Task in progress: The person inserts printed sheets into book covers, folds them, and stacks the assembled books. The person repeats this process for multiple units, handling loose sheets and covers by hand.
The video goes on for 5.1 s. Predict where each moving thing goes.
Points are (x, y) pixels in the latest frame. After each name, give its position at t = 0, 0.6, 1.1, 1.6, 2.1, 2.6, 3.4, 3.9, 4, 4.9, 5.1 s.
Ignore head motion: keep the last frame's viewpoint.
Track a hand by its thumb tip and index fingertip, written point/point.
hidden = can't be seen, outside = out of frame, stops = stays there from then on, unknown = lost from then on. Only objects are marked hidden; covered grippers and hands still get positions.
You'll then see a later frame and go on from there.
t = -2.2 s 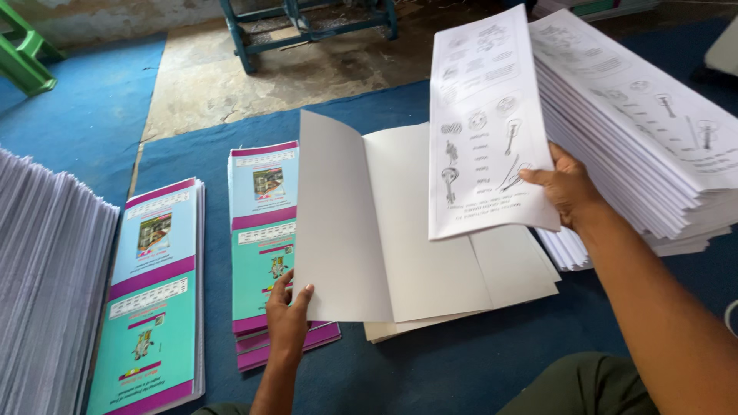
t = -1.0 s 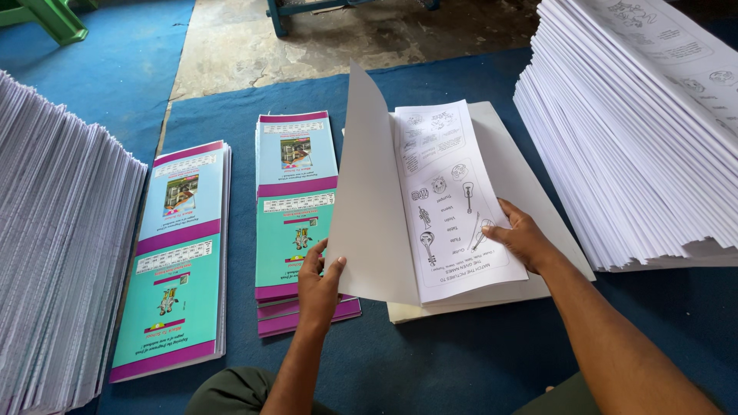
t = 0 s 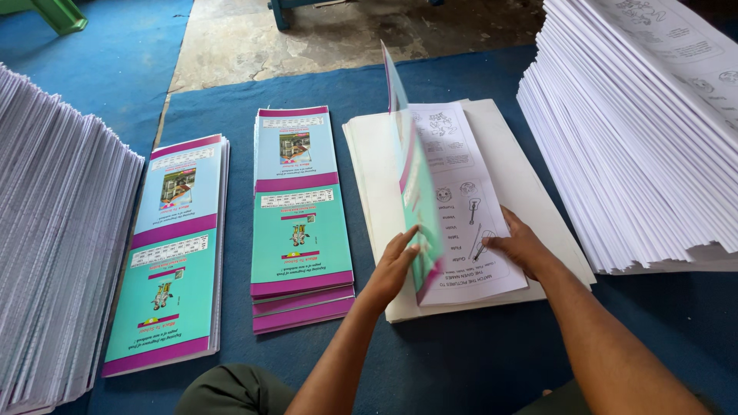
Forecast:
teal and purple book cover: (415, 184) (448, 192) (448, 199) (447, 201) (452, 191) (451, 187) (454, 122) (469, 117) (475, 118) (474, 124) (461, 120)
left hand: (416, 243)/(415, 226) (427, 255)/(434, 242) (413, 243)/(393, 223) (411, 247)/(409, 235) (423, 247)/(427, 237) (424, 239)/(421, 231) (412, 168)/(411, 155) (416, 173)/(414, 163) (422, 179)/(420, 168) (417, 185)/(420, 178) (412, 180)/(414, 178)
right hand: (482, 244)/(492, 207) (509, 201)/(486, 219) (495, 243)/(499, 234) (485, 222)/(495, 221) (463, 182)/(464, 169) (469, 181)/(468, 161) (490, 160)/(501, 140) (494, 167)/(505, 143) (495, 172)/(504, 146) (488, 188)/(489, 168) (489, 191)/(490, 174)

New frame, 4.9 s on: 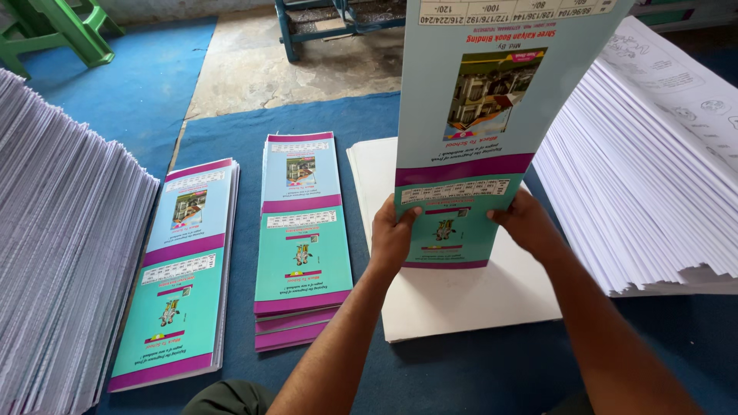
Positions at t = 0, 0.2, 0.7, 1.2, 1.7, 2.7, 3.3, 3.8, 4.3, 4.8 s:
teal and purple book cover: (470, 150) (458, 146) (429, 199) (398, 211) (292, 216) (191, 265) (192, 263) (193, 265) (179, 262) (179, 262)
left hand: (416, 207)/(420, 201) (412, 203)/(413, 200) (401, 228)/(391, 223) (374, 235)/(369, 228) (278, 235)/(271, 227) (184, 291)/(178, 281) (181, 292)/(175, 281) (194, 302)/(176, 281) (289, 271)/(272, 254) (288, 293)/(278, 284)
right hand: (486, 210)/(487, 191) (487, 213)/(489, 197) (468, 241)/(468, 225) (441, 248)/(439, 236) (342, 240)/(343, 228) (243, 290)/(251, 272) (249, 295)/(257, 270) (248, 299)/(260, 290) (322, 288)/(323, 263) (372, 312)/(376, 285)

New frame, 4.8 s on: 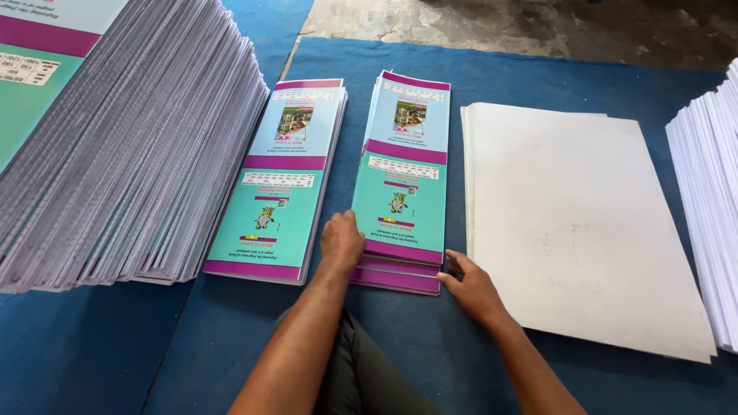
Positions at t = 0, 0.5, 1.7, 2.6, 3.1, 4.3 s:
teal and purple book cover: (404, 164) (404, 163) (429, 164) (574, 187) (577, 203) (575, 202)
left hand: (359, 232)/(351, 221) (356, 231)/(346, 221) (381, 242)/(376, 222) (500, 265)/(490, 241) (593, 303)/(570, 269) (525, 229)/(521, 232)
right hand: (438, 276)/(447, 251) (429, 278)/(443, 245) (470, 225)/(464, 213) (606, 269)/(605, 257) (592, 262)/(590, 258) (594, 266)/(598, 259)

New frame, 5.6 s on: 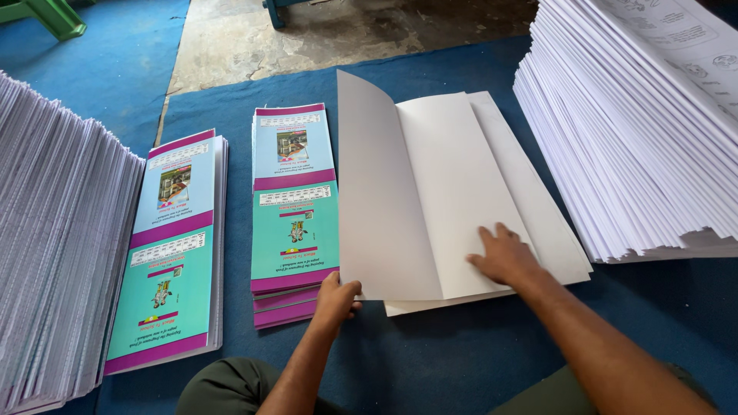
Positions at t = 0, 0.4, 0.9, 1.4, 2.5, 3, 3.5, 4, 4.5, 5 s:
folded printed sheets: (686, 44) (686, 44) (686, 44) (686, 44) (712, 59) (733, 59) (674, 73) (668, 87) (664, 93) (634, 75)
left hand: (357, 287)/(354, 283) (357, 279)/(352, 280) (354, 270)/(340, 263) (353, 263)/(340, 256) (347, 264)/(335, 259) (342, 262)/(330, 260) (341, 264)/(330, 259) (342, 263)/(331, 257) (338, 259)/(328, 250) (338, 258)/(330, 248)
right hand: (466, 258)/(481, 229) (420, 280)/(433, 245) (422, 274)/(440, 240) (536, 173)/(555, 157) (702, 129)/(706, 135) (651, 127)/(652, 131) (678, 141)/(722, 159) (656, 149)/(711, 153) (688, 133)/(704, 142) (643, 128)/(645, 111)

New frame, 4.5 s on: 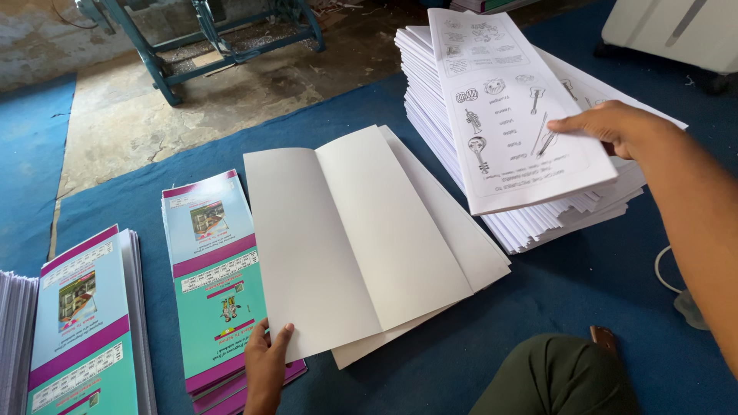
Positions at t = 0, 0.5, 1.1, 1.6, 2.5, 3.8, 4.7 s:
teal and purple book cover: (348, 235) (348, 239) (347, 240) (339, 240) (335, 240) (384, 209) (389, 223)
folded printed sheets: (513, 106) (479, 100) (401, 159) (381, 216) (380, 224) hidden hidden
left hand: (288, 326)/(277, 319) (287, 325)/(278, 317) (282, 319)/(270, 310) (286, 316)/(274, 307) (295, 315)/(282, 303) (390, 331)/(397, 297) (383, 302)/(375, 298)
right hand: (553, 127)/(569, 130) (517, 131)/(515, 117) (450, 196)/(448, 171) (432, 236)/(430, 210) (434, 247)/(438, 219) (433, 236)/(437, 229) (435, 252)/(445, 249)

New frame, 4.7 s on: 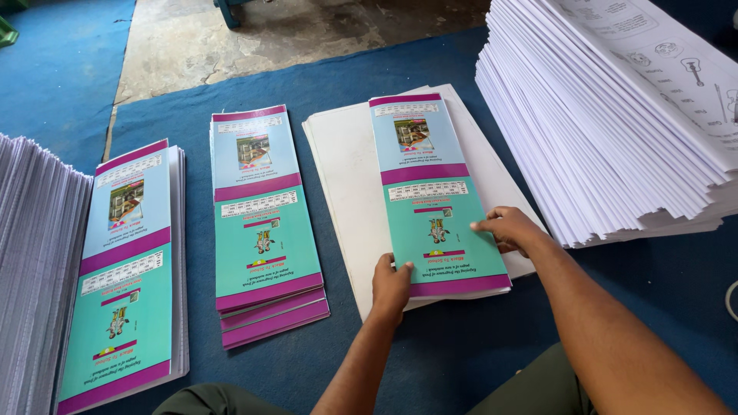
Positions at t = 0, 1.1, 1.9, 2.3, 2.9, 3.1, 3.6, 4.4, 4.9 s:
teal and purple book cover: (429, 188) (425, 175) (386, 126) (421, 109) (427, 112) (429, 111) (426, 113) (417, 110) (394, 185)
left hand: (408, 264)/(399, 259) (434, 260)/(429, 248) (357, 166)/(358, 154) (380, 155)/(382, 146) (382, 168)/(383, 162) (382, 167)/(384, 164) (381, 168)/(378, 157) (373, 195)/(373, 194) (367, 228)/(363, 225)
right hand: (470, 226)/(480, 226) (445, 185)/(447, 176) (441, 167)/(437, 157) (453, 146)/(466, 128) (454, 151)/(468, 125) (453, 153)/(461, 133) (450, 151)/(462, 122) (451, 179)/(451, 161) (436, 214)/(439, 199)

